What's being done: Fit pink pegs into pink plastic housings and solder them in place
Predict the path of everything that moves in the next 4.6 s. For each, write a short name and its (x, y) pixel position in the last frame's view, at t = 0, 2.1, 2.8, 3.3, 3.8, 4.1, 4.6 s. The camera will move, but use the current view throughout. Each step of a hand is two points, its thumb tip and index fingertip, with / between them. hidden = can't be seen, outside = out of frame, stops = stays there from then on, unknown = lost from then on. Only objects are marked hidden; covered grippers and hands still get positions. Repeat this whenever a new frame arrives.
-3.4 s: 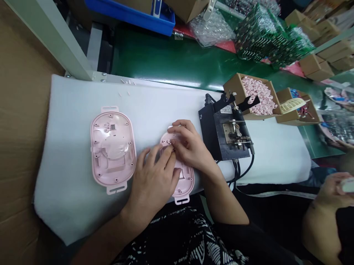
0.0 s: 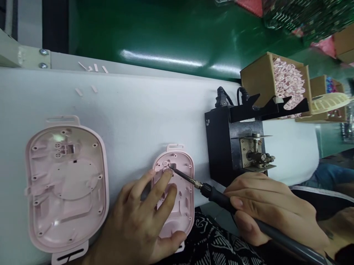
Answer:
pink plastic housing: (67, 188) (79, 189) (110, 195) (111, 194) stops
black soldering iron: (235, 208) (212, 220) (188, 205) (185, 202) stops
left hand: (181, 224)/(175, 189) (82, 207)/(64, 184) (103, 216)/(99, 185) (101, 212)/(105, 183) stops
right hand: (239, 204)/(234, 210) outside (157, 212)/(142, 235) (148, 208)/(143, 223) (146, 205)/(136, 226) (148, 204)/(135, 228) (147, 205)/(139, 226)

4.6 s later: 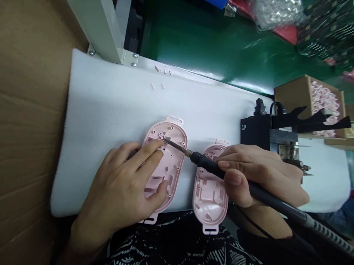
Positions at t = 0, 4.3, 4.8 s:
pink plastic housing: (163, 168) hidden (340, 168)
black soldering iron: (233, 178) hidden (338, 141)

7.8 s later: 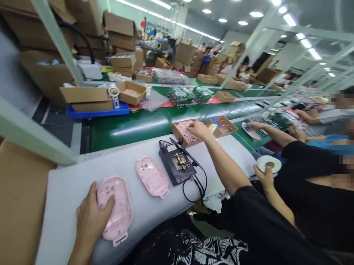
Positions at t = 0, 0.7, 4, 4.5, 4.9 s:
pink plastic housing: (114, 207) (122, 222) hidden hidden hidden
left hand: (114, 191)/(98, 181) (123, 209)/(118, 193) unknown
right hand: (188, 122)/(191, 124) (123, 201)/(125, 205) (167, 177)/(166, 172) unknown

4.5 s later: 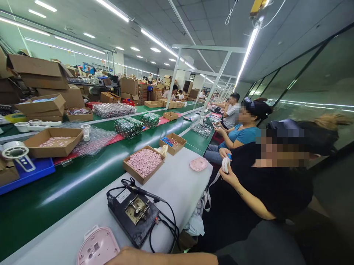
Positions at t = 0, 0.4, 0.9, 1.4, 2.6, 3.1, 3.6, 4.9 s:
pink plastic housing: (98, 249) (98, 264) outside outside hidden hidden outside outside

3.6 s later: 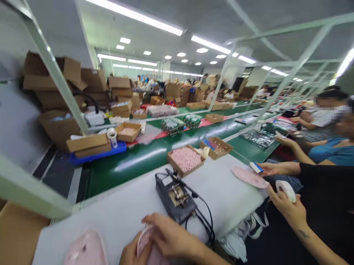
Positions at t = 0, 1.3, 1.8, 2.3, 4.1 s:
pink plastic housing: (150, 249) outside hidden hidden outside

